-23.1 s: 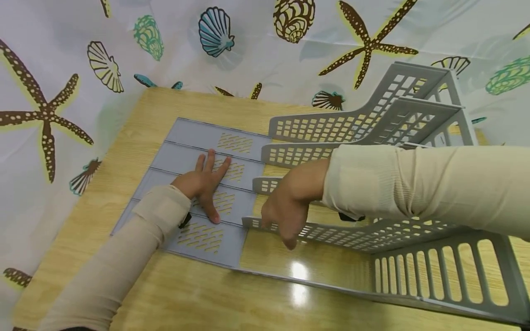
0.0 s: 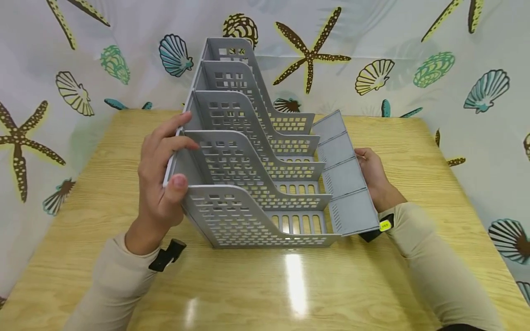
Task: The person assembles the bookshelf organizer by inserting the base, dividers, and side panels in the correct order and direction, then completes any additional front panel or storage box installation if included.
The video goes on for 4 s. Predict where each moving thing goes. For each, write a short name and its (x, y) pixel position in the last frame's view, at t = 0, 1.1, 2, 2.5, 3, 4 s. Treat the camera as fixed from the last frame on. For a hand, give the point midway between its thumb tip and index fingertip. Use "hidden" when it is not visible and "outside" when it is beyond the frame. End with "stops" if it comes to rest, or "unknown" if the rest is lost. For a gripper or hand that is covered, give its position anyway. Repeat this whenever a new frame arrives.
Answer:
gray file organizer with lattice dividers: (247, 161) (240, 159) (241, 157) (241, 156) (243, 151) (237, 153)
narrow gray front panel: (344, 175) (339, 162) (334, 164) (332, 162) (331, 160) (325, 170)
right hand: (342, 154) (336, 137) (328, 141) (331, 142) (330, 145) (322, 149)

